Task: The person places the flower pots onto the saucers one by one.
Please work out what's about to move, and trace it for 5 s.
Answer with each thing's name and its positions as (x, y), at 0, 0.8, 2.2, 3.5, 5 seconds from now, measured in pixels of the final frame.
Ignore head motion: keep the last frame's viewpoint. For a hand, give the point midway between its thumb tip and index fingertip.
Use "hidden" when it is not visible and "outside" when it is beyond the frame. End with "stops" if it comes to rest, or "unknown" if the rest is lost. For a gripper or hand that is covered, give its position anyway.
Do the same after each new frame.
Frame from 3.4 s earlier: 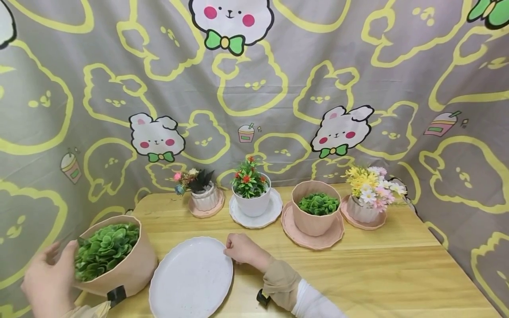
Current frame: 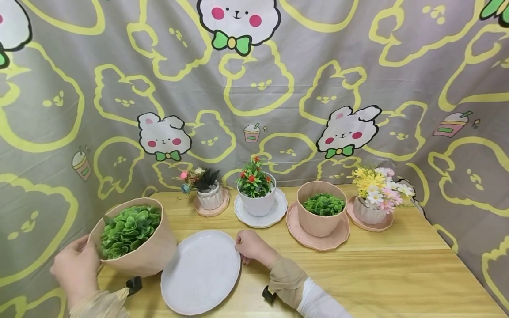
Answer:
large peach pot with green plant: (135, 238) (155, 229) (196, 226) (200, 230) (199, 230)
large white saucer: (201, 272) (205, 263) (210, 253) stops
left hand: (85, 238) (105, 226) (156, 211) (166, 217) (162, 217)
right hand: (238, 249) (242, 245) (245, 238) (245, 238) (245, 233)

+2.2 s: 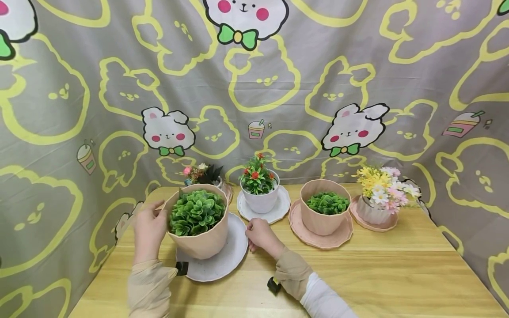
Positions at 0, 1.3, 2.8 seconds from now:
left hand: (160, 206) (169, 212) (165, 212)

